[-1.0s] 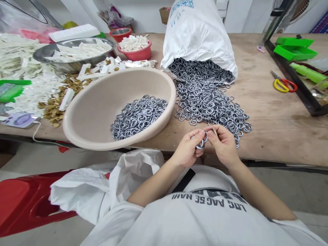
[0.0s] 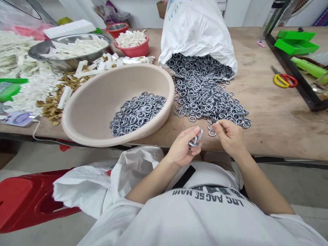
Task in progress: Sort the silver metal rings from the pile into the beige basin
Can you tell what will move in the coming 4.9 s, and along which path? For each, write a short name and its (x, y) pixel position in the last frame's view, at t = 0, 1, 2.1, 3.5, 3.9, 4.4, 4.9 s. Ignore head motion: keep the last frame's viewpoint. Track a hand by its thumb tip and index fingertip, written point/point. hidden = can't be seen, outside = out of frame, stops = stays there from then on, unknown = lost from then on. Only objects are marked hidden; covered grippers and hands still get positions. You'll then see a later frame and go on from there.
small wooden-handled trimming knife: (215, 126) (202, 132) (211, 132) (210, 125) (210, 131) (209, 136) (200, 144)
bunch of silver rings: (196, 139) (190, 146) (197, 143) (185, 140) (198, 142) (195, 146) (192, 146)
left hand: (201, 128)/(198, 138) (195, 134)/(194, 143) (199, 135)/(199, 137) (188, 128)/(188, 133) (199, 132)/(199, 138) (198, 135)/(199, 140) (195, 132)/(196, 140)
right hand: (213, 125)/(214, 130) (200, 135)/(201, 139) (204, 133)/(205, 138) (210, 127)/(211, 126) (203, 131)/(204, 133) (200, 137)/(202, 135) (197, 149)/(204, 151)

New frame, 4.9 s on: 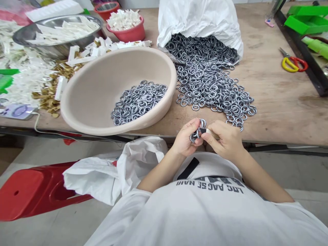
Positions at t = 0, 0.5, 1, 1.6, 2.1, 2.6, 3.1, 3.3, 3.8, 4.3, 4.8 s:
small wooden-handled trimming knife: (206, 131) (217, 112) (201, 108) (207, 119) (216, 116) (203, 129) (207, 110) (198, 105) (214, 119) (209, 127) (208, 128)
bunch of silver rings: (198, 133) (198, 132) (181, 126) (196, 128) (197, 130) (197, 130) (192, 131) (183, 129) (195, 126) (200, 127) (198, 126)
left hand: (201, 119)/(201, 127) (201, 122)/(201, 132) (179, 114)/(183, 122) (197, 118)/(198, 126) (199, 121)/(199, 129) (198, 119)/(199, 128) (194, 120)/(194, 129) (185, 119)/(185, 125) (195, 116)/(197, 121) (204, 121)/(202, 122) (202, 122)/(201, 122)
right hand: (203, 135)/(209, 138) (216, 115)/(216, 122) (199, 110)/(200, 110) (200, 122)/(200, 119) (208, 120)/(207, 118) (201, 133)/(206, 136) (201, 111)/(203, 110) (197, 109)/(198, 106) (207, 118)/(207, 121) (202, 131)/(206, 130) (200, 132)/(202, 131)

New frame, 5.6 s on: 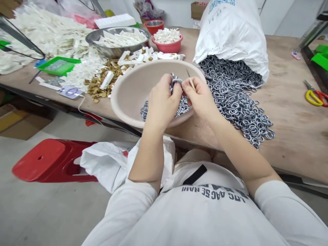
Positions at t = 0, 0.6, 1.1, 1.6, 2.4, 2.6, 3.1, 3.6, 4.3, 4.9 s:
small wooden-handled trimming knife: (191, 82) (211, 106) (237, 129) (222, 140) (230, 125) (230, 131) (235, 135) (233, 134) (218, 142) (232, 126)
bunch of silver rings: hidden (196, 106) (223, 139) (221, 135) (220, 133) (220, 132) (214, 134) (222, 141) (217, 138) (211, 136)
left hand: (182, 82)/(181, 88) (190, 103)/(189, 105) (226, 128)/(220, 142) (224, 124)/(219, 137) (215, 127)/(215, 127) (224, 132)/(225, 128) (225, 131)/(219, 136) (221, 131)/(219, 144) (217, 127)/(216, 141) (214, 128)/(215, 128)
right hand: (182, 79)/(182, 88) (202, 105)/(202, 109) (231, 132)/(230, 136) (220, 144)/(224, 149) (225, 125)/(225, 129) (224, 130)/(224, 138) (227, 134)/(226, 142) (227, 133)/(226, 137) (217, 144)/(223, 149) (224, 125)/(224, 129)

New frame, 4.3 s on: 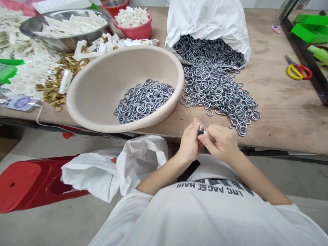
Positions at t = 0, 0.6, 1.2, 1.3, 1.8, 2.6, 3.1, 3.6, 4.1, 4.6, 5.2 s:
small wooden-handled trimming knife: (203, 133) (216, 113) (214, 117) (220, 118) (206, 131) (206, 109) (215, 116) (211, 122) (207, 127) (204, 128) (207, 111)
bunch of silver rings: (200, 129) (195, 127) (207, 129) (204, 127) (203, 126) (195, 133) (200, 129) (205, 125) (199, 134) (198, 136) (192, 135)
left hand: (198, 117)/(200, 132) (196, 119)/(199, 119) (206, 124)/(205, 135) (204, 122)/(203, 134) (203, 119)/(201, 131) (198, 124)/(202, 122) (201, 118)/(199, 123) (207, 121)/(205, 132) (201, 118)/(199, 132) (202, 121)/(198, 135) (197, 124)/(202, 118)
right hand: (201, 135)/(209, 140) (208, 113)/(209, 117) (210, 120)/(207, 122) (215, 119)/(211, 120) (206, 133)/(207, 136) (204, 111)/(207, 106) (209, 115)/(208, 121) (204, 126)/(204, 121) (207, 129)/(208, 133) (202, 132)/(211, 140) (207, 113)/(208, 113)

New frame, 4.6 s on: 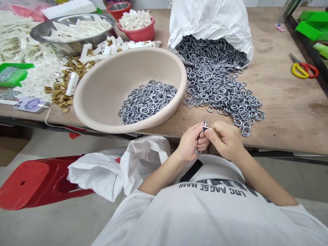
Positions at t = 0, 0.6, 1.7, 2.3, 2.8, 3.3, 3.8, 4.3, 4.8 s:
small wooden-handled trimming knife: (207, 128) (209, 111) (214, 127) (206, 128) (209, 103) (216, 106) (219, 121) (220, 122) (216, 124)
bunch of silver rings: (201, 136) (195, 135) (204, 131) (202, 129) (196, 137) (196, 133) (206, 132) (208, 133) (204, 132)
left hand: (205, 122)/(201, 135) (200, 124)/(205, 118) (205, 118)/(203, 131) (204, 121)/(203, 133) (198, 126)/(196, 133) (199, 121)/(201, 127) (212, 123)/(210, 127) (214, 124)/(211, 126) (205, 120)/(206, 127)
right hand: (206, 132)/(214, 140) (209, 114)/(211, 113) (210, 131)/(212, 133) (207, 128)/(212, 135) (204, 109)/(209, 95) (212, 107)/(214, 109) (209, 118)/(215, 131) (212, 120)/(217, 132) (207, 125)/(210, 127)

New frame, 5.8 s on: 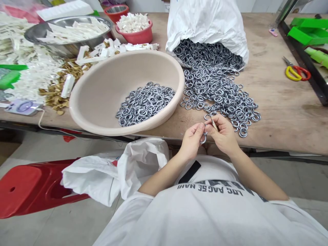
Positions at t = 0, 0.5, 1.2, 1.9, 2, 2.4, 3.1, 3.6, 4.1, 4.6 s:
small wooden-handled trimming knife: (214, 124) (213, 125) (214, 124) (209, 121) (208, 121) (207, 124) (207, 124) (211, 123) (214, 127) (209, 130)
right hand: (205, 126)/(206, 125) (204, 127)/(206, 126) (206, 126)/(205, 123) (209, 124)/(206, 122) (208, 125)/(206, 123) (207, 128)/(205, 123) (207, 128)/(205, 123) (211, 127)/(208, 121) (204, 132)/(205, 126) (206, 133)/(211, 138)

